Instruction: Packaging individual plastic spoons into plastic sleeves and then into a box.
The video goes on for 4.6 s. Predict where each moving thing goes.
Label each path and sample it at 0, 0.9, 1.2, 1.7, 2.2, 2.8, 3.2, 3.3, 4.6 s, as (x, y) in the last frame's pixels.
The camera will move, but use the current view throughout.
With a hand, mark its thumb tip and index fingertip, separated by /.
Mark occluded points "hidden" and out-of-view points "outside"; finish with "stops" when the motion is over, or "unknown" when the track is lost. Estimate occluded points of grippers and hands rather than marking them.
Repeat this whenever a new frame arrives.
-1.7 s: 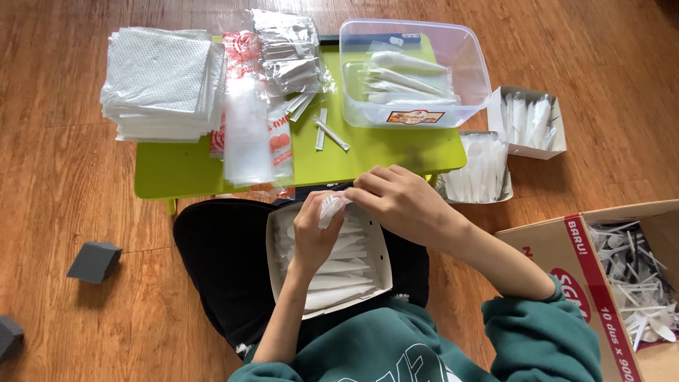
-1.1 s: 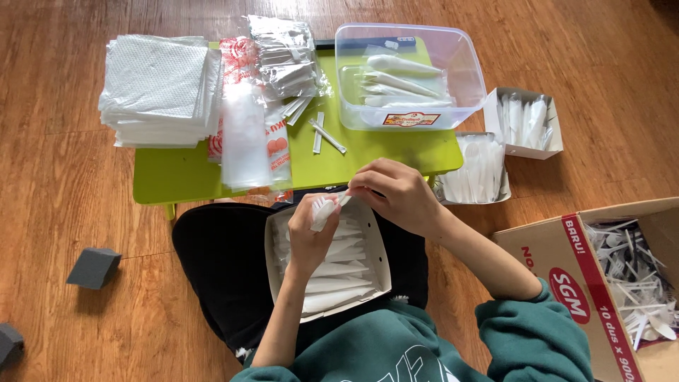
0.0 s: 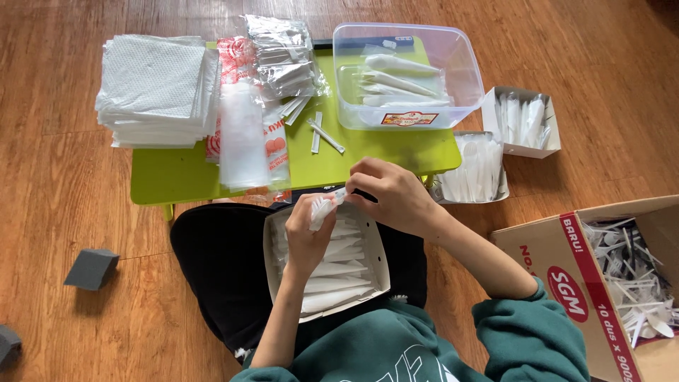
sleeved white cutlery set: (323, 210) (331, 214) (318, 210) (305, 237) (310, 248) (301, 233) (308, 231) (308, 231) (310, 222)
left hand: (334, 203)/(331, 201) (337, 210)/(337, 199) (332, 206)/(331, 198) (282, 222)/(283, 216) (273, 248)/(271, 238) (266, 234)/(263, 231) (283, 231)/(269, 224) (283, 232)/(267, 220) (308, 229)/(287, 216)
right hand: (348, 195)/(354, 189) (344, 221)/(345, 208) (347, 216)/(344, 181) (340, 248)/(341, 245) (346, 237)/(343, 226) (390, 217)/(390, 207) (385, 223)/(385, 216) (377, 225)/(375, 219) (338, 228)/(336, 213)

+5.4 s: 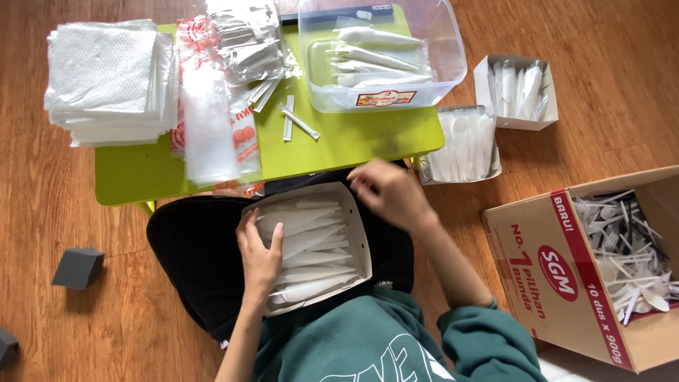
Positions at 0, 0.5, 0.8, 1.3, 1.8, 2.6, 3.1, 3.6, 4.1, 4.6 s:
sleeved white cutlery set: (377, 59) (377, 59) (377, 59) (381, 51) (381, 46) (279, 159) (261, 178) (282, 177) (300, 177) (309, 177)
paper-wrapped toothpick: (300, 122) (300, 122) (300, 122) (300, 122) (300, 122) (300, 122) (307, 115) (322, 99) (339, 132) (330, 159)
left hand: (280, 228)/(257, 210) (297, 219)/(279, 190) (359, 125)/(355, 88) (361, 115)/(359, 82) (362, 117)/(359, 83) (263, 155)/(262, 150) (259, 171)/(255, 159) (296, 179)/(287, 184) (317, 182)/(309, 173) (320, 182)/(313, 170)
right hand: (356, 186)/(352, 179) (379, 58)/(378, 44) (378, 65)/(377, 64) (361, 78)/(369, 76) (387, 46)/(383, 48) (298, 112)/(296, 110) (323, 129)/(317, 119) (344, 101)/(345, 88) (360, 120)/(360, 107) (332, 147)/(336, 150)

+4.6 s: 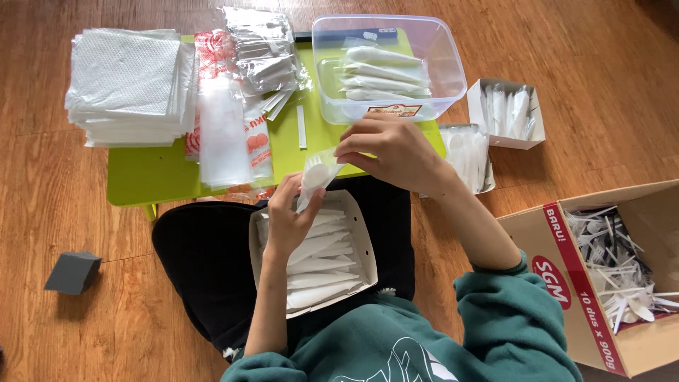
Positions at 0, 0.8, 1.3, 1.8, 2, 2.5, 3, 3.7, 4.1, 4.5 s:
sleeved white cutlery set: (316, 178) (301, 184) (295, 223) (299, 250) (302, 251) (298, 229) (302, 268) (314, 266) (313, 272) (316, 272)
left hand: (321, 188)/(315, 176) (312, 192)/(302, 181) (285, 219)/(280, 210) (272, 260)/(270, 249) (277, 265)/(270, 249) (277, 231)/(270, 223) (278, 272)/(266, 260) (302, 277)/(299, 257) (298, 284)/(296, 265) (304, 286)/(301, 264)
right hand: (337, 153)/(341, 156) (331, 189)/(323, 160) (322, 216)/(317, 212) (317, 231)/(312, 226) (317, 233)/(312, 227) (320, 211)/(316, 207) (330, 261)/(324, 246) (334, 254)/(332, 248) (340, 259)/(338, 257) (341, 257)/(340, 258)

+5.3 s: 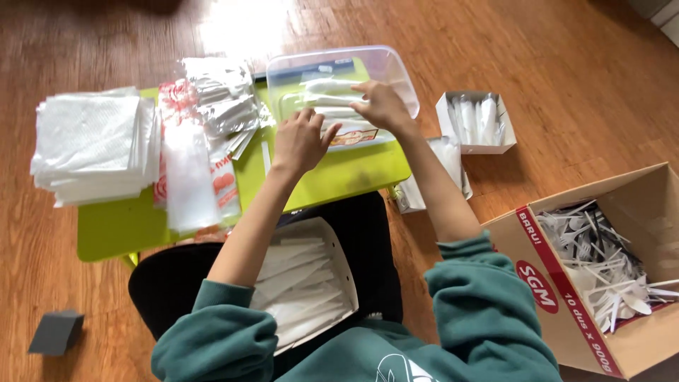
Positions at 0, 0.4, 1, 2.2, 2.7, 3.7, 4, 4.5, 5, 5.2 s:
sleeved white cutlery set: (334, 86) (333, 88) (330, 92) (186, 199) (190, 239) (261, 219) (260, 220) (262, 221) (261, 220) (256, 224)
paper-wrapped toothpick: (266, 158) (266, 158) (266, 158) hidden (266, 161) (282, 180) (277, 198) hidden hidden hidden
left hand: (338, 127)/(321, 122) (340, 132)/(317, 127) (338, 134)/(313, 134) (166, 203)/(180, 193) (167, 228)/(178, 219) (278, 220)/(254, 206) (278, 220)/(255, 202) (276, 222)/(251, 201) (277, 223)/(255, 204) (273, 225)/(248, 209)
right hand: (353, 106)/(348, 89) (347, 119)/(346, 105) (352, 94)/(346, 92) (251, 168)/(245, 164) (278, 184)/(265, 176) (300, 168)/(292, 162) (289, 179)/(277, 172) (283, 198)/(280, 197) (285, 223)/(282, 209) (288, 228)/(280, 187)

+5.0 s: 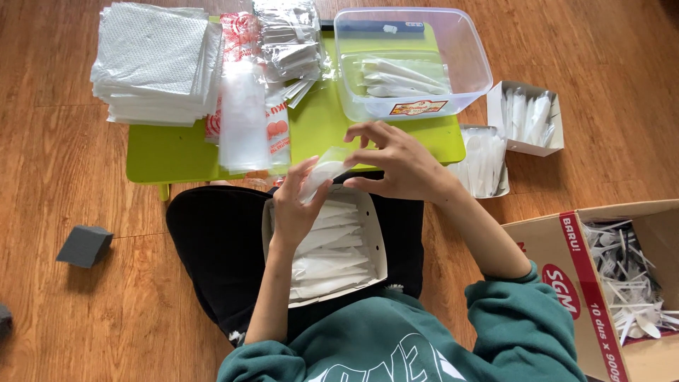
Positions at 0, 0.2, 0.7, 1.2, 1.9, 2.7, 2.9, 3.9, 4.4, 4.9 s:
sleeved white cutlery set: (324, 174) (313, 177) (340, 197) (339, 210) (314, 218) (301, 248) (315, 256) (320, 239) (318, 244) (318, 244)
left hand: (330, 181)/(313, 157) (326, 182)/(304, 161) (347, 207)/(335, 184) (343, 212)/(328, 178) (301, 235)/(297, 189) (288, 265)/(279, 228) (309, 267)/(302, 230) (313, 243)/(300, 213) (286, 240)/(280, 219) (303, 217)/(306, 207)
right hand: (347, 182)/(347, 166) (350, 187)/(351, 143) (360, 191)/(362, 189) (333, 242)/(336, 211) (354, 216)/(347, 197) (375, 219)/(380, 197) (367, 223)/(370, 202) (352, 235)/(351, 231) (356, 239)/(347, 220) (339, 233)/(340, 213)

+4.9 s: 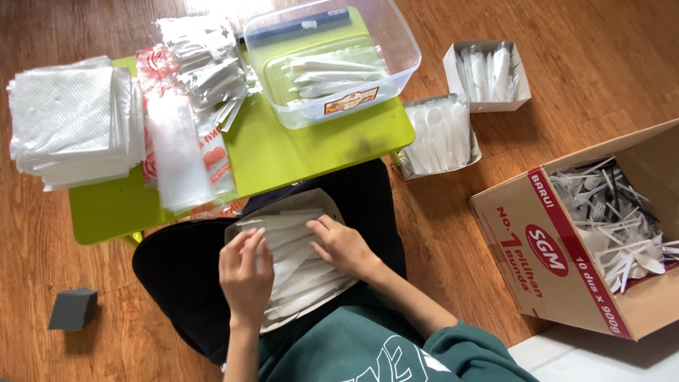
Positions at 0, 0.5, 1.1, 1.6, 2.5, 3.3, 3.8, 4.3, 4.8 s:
sleeved white cutlery set: hidden hidden (321, 65) (308, 65) (317, 63) (241, 109) (194, 206) (222, 226) (222, 227)
left hand: (261, 242)/(261, 232) (314, 62)/(315, 56) (322, 97)/(290, 62) (298, 108)/(271, 56) (313, 85)/(304, 25) (263, 135)/(247, 101) (178, 200)/(179, 196) (193, 210)/(197, 201) (197, 211)/(189, 200)
right hand: (312, 245)/(308, 224) (337, 60)/(336, 52) (340, 58)/(337, 54) (345, 54)/(339, 61) (332, 68)/(322, 49) (291, 79)/(285, 79) (247, 144)/(242, 147) (234, 128)/(224, 126) (213, 121)/(204, 117)

